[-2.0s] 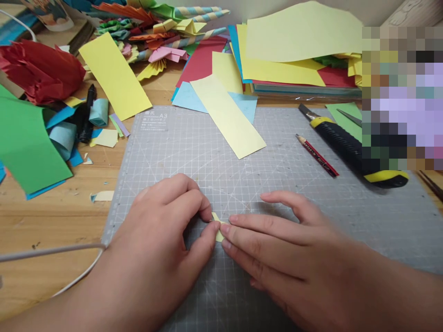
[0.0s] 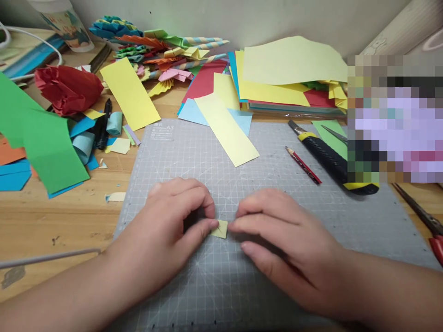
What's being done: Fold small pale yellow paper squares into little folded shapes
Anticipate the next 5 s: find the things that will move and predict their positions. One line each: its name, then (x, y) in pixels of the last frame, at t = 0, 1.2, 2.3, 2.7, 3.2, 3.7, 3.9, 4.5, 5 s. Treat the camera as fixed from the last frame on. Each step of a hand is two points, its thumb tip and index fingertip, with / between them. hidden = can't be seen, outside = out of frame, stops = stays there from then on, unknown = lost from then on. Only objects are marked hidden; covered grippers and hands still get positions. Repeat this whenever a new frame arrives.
small folded pale yellow paper: (220, 229) (229, 238) (227, 244) (229, 243) (229, 240) (241, 259) (241, 262) (236, 245) (237, 243)
left hand: (215, 218)/(211, 224) (231, 238)/(231, 251) (224, 240)/(237, 252) (231, 240)/(238, 257) (229, 237)/(235, 251) (220, 248)/(243, 259) (222, 246)/(240, 268) (235, 236)/(226, 253) (236, 234)/(224, 256)
right hand: (248, 245)/(233, 237) (246, 237)/(250, 253) (261, 250)/(244, 256) (256, 254)/(240, 266) (252, 244)/(242, 251) (255, 260)/(248, 269) (256, 263)/(248, 273) (242, 245)/(247, 265) (236, 249)/(251, 259)

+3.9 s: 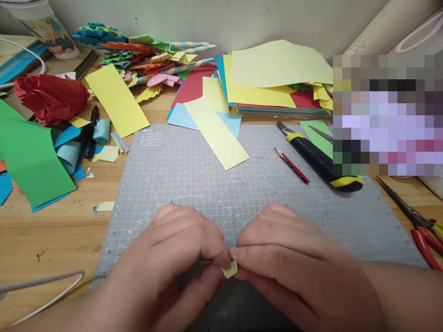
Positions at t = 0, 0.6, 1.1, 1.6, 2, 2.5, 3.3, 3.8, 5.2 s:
small folded pale yellow paper: (230, 269) (224, 252) (225, 249) (238, 269) (227, 245) (232, 267) (231, 250) (229, 236) (225, 241)
left hand: (211, 254)/(227, 276) (223, 243)/(215, 260) (224, 241)/(213, 264) (236, 257)/(226, 282) (224, 238)/(212, 263) (223, 263)/(231, 278) (230, 243)/(222, 257) (228, 239)/(221, 255) (219, 230)/(212, 239)
right hand: (243, 270)/(237, 280) (231, 252)/(236, 271) (224, 256)/(240, 265) (237, 271)/(263, 277) (225, 251)/(242, 257) (241, 271)/(258, 287) (228, 259)/(249, 260) (220, 255)/(246, 261) (220, 248)/(251, 268)

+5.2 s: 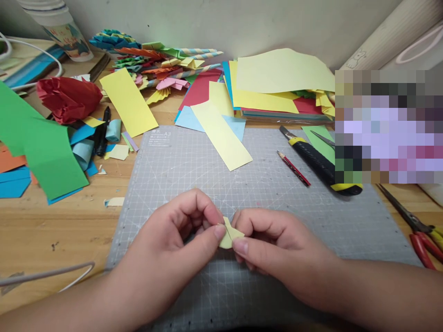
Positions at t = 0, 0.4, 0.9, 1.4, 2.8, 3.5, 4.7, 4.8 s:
small folded pale yellow paper: (230, 235) (229, 235) (234, 242) (233, 236) (236, 256) (211, 185) (209, 207) (208, 205)
left hand: (225, 225)/(218, 233) (224, 227)/(214, 225) (232, 227)/(226, 222) (228, 226)/(221, 241) (236, 243)/(222, 259) (215, 184)/(206, 192) (220, 210)/(201, 238) (219, 206)/(200, 235)
right hand: (226, 240)/(254, 261) (222, 246)/(250, 261) (225, 259)/(248, 258) (224, 241)/(240, 249) (233, 273)/(255, 271) (208, 192)/(223, 210) (203, 220)/(229, 233) (203, 217)/(226, 229)

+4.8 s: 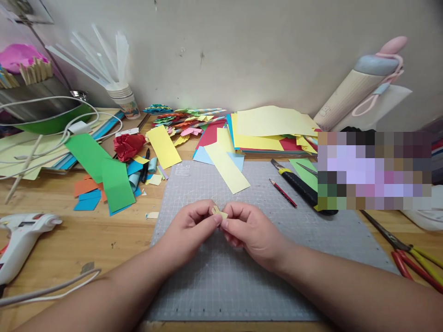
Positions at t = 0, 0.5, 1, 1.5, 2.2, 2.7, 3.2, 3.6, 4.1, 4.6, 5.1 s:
small folded pale yellow paper: (219, 213) (219, 211) (219, 213) (223, 213) (222, 203) (220, 202) (218, 209) (256, 170) (264, 162) stops
pale yellow paper strip: (227, 167) (227, 167) (227, 167) (227, 167) (227, 167) (227, 167) (227, 167) (227, 167) (225, 167) (222, 163) (229, 277)
left hand: (226, 214)/(215, 231) (213, 204)/(212, 226) (218, 210)/(213, 224) (220, 208)/(216, 222) (222, 206)/(216, 210) (221, 208)/(214, 218) (217, 207)/(213, 222) (214, 203)/(209, 227) (214, 203)/(211, 226) (212, 203)/(210, 220) outside/(170, 307)
right hand: (217, 220)/(231, 230) (218, 217)/(227, 228) (216, 219)/(225, 232) (220, 219)/(228, 231) (224, 202)/(225, 209) (221, 207)/(230, 218) (221, 207)/(225, 217) (267, 173)/(262, 172) (228, 178)/(238, 165) (227, 176)/(227, 172) (237, 269)/(253, 279)

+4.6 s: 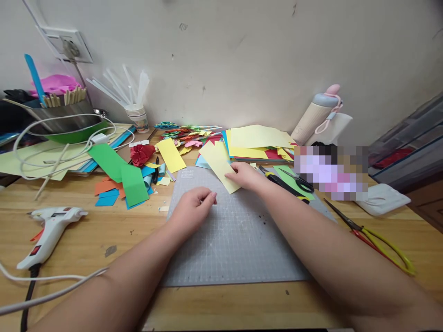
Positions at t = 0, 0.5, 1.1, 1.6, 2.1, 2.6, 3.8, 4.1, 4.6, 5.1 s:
pale yellow paper strip: (221, 166) (230, 240) (210, 230) (202, 231) (218, 252) (206, 252) (191, 265) stops
left hand: (215, 192)/(213, 206) (170, 294)/(185, 269) (171, 298)/(175, 268) (182, 287)/(191, 270) (161, 289)/(174, 277) (184, 300)/(190, 269) (160, 305)/(171, 278) stops
right hand: (225, 177)/(225, 175) (235, 241)/(247, 249) (218, 224)/(222, 226) (210, 230)/(203, 226) (225, 224)/(228, 209) (225, 242)/(229, 230) (196, 252)/(185, 257) stops

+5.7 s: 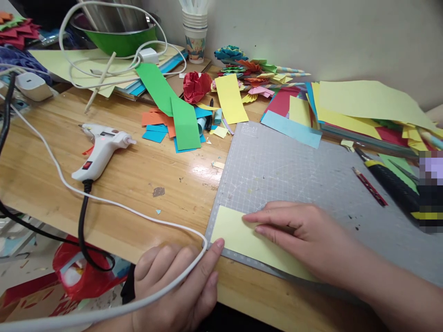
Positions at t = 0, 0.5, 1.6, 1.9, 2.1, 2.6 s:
pale yellow paper strip: (259, 243) (260, 243) (261, 240) (262, 241) (266, 241) (276, 244)
left hand: (209, 264)/(221, 242) (212, 264)/(221, 242) (216, 264)/(222, 242) (233, 241)/(219, 260) (235, 237)/(218, 256) (236, 236)/(219, 252)
right hand: (256, 227)/(241, 224) (261, 221)/(243, 220) (268, 224)/(247, 220) (265, 223)/(248, 209) (275, 225)/(255, 206) (372, 183)/(369, 172)

